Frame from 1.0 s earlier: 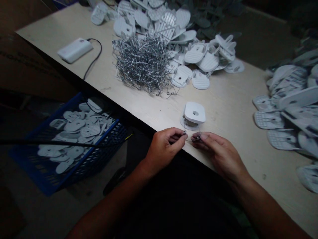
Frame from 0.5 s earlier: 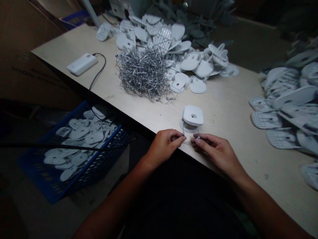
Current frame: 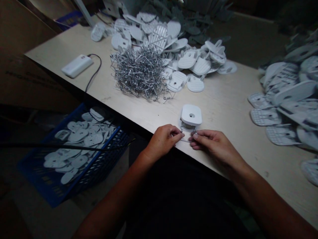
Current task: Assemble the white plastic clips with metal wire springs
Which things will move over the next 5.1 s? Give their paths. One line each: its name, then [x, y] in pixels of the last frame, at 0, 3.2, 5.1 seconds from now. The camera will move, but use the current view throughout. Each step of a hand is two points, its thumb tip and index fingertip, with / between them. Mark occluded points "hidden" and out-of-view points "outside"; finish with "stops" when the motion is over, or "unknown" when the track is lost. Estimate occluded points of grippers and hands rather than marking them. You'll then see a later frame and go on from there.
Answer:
white plastic clip: [191, 117] [198, 125] [170, 133]
left hand: [184, 135]/[183, 138] [190, 134]/[192, 123] [164, 146]/[173, 132]
right hand: [192, 136]/[191, 136] [206, 135]/[207, 128] unknown

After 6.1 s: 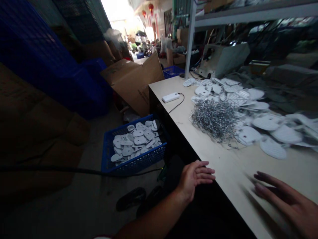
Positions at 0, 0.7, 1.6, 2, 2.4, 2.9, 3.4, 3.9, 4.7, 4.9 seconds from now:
ribbed white plastic clip half: [272, 147] [272, 147] [272, 147] [271, 148] [282, 163] [283, 168] [281, 196] [236, 197] [212, 201] [214, 201]
left hand: [197, 160]/[208, 164] [201, 180]/[204, 187] [204, 199]/[201, 197] [202, 205]/[196, 196] [209, 215]/[201, 203] outside/[250, 225] [281, 209]/[268, 192] [248, 196]/[249, 184] [216, 185]/[226, 188] [217, 184]/[228, 188]

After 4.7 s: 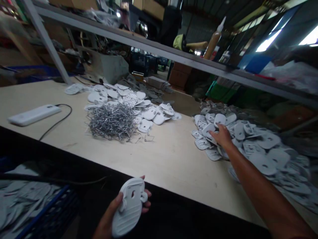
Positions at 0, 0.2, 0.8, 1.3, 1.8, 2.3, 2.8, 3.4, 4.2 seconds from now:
ribbed white plastic clip half: [129, 206] [132, 202] [137, 197] [142, 189] [133, 188] [130, 185] [131, 182] [127, 180] [126, 183]
white plastic clip half with smooth back: hidden hidden [214, 127] [188, 148] [179, 148] [167, 153] [167, 151] [149, 170] [143, 175]
left hand: [124, 189]/[141, 179] [126, 186]/[142, 178] [133, 185]/[149, 176] [140, 179]/[152, 169] [129, 183]/[143, 165] [125, 170]/[137, 162] [125, 166]/[139, 160] [121, 167]/[132, 158] [120, 168]/[131, 159]
right hand: [210, 130]/[216, 124] [216, 119]/[225, 116] [212, 130]/[214, 124] [192, 156]/[184, 140] [184, 144]/[183, 133] [167, 157]/[165, 139] [164, 163]/[167, 140] [147, 183]/[145, 160] [138, 202]/[142, 159]

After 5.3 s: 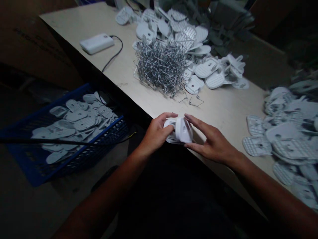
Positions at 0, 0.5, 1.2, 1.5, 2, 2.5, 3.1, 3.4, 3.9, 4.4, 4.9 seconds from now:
ribbed white plastic clip half: [171, 131] [171, 119] [192, 124] [206, 125] [207, 127] [207, 127] [207, 127] [207, 127] [209, 132] [211, 143] [209, 142]
white plastic clip half with smooth back: [183, 129] [180, 114] [203, 120] [213, 118] [214, 118] [214, 118] [214, 118] [214, 118] [215, 124] [217, 133] [215, 133]
metal wire spring: [196, 101] [197, 99] [240, 135] [237, 142] [212, 142] [209, 137] [208, 136] [209, 136] [212, 139] [215, 145] hidden
left hand: [176, 126]/[177, 116] [173, 115]/[173, 106] [193, 126]/[194, 115] [207, 130]/[204, 120] [210, 141]/[206, 145] [205, 135]/[203, 139] [206, 134]/[202, 134] [207, 132]/[207, 125] [207, 136]/[205, 124] [210, 143]/[218, 134] [206, 137]/[215, 133]
right hand: [187, 144]/[189, 113] [205, 100]/[203, 98] [250, 136]/[250, 135] [247, 149]/[247, 146] [218, 147]/[215, 144] [214, 140]/[212, 139] [215, 139]/[218, 138] [216, 138]/[222, 138] [219, 142]/[223, 144] [225, 147]/[225, 144] [224, 145]/[225, 133]

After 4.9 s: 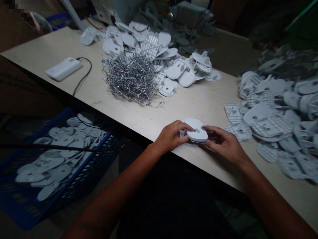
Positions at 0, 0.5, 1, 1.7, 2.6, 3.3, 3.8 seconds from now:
ribbed white plastic clip half: [194, 139] [199, 136] [195, 140] [182, 128] [185, 125] [184, 128] [145, 157]
white plastic clip half with smooth back: [196, 130] [199, 128] [195, 128] [180, 115] [184, 111] [185, 115] [140, 141]
left hand: [187, 137]/[194, 131] [193, 136]/[195, 129] [184, 139]/[188, 127] [174, 126]/[176, 124] [176, 116]/[173, 121] [161, 121]/[163, 122] [114, 167]/[142, 154]
right hand: [203, 142]/[204, 129] [203, 137]/[202, 129] [197, 137]/[197, 128] [184, 125]/[186, 121] [187, 117]/[186, 120] [186, 123]/[189, 122] [145, 156]/[131, 146]

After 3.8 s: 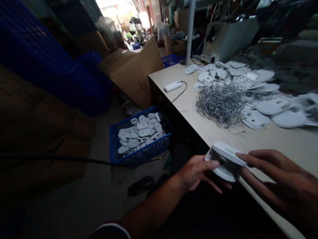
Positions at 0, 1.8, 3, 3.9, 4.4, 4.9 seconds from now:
metal wire spring: [241, 132] [241, 132] [224, 124] [237, 113] [237, 119] [225, 108]
left hand: [215, 162]/[228, 167] [230, 121]/[233, 116] [226, 127]/[226, 125] [246, 113]/[237, 112] [248, 115]/[235, 114] [241, 114]/[235, 116]
right hand: [247, 170]/[237, 155] outside outside outside outside outside

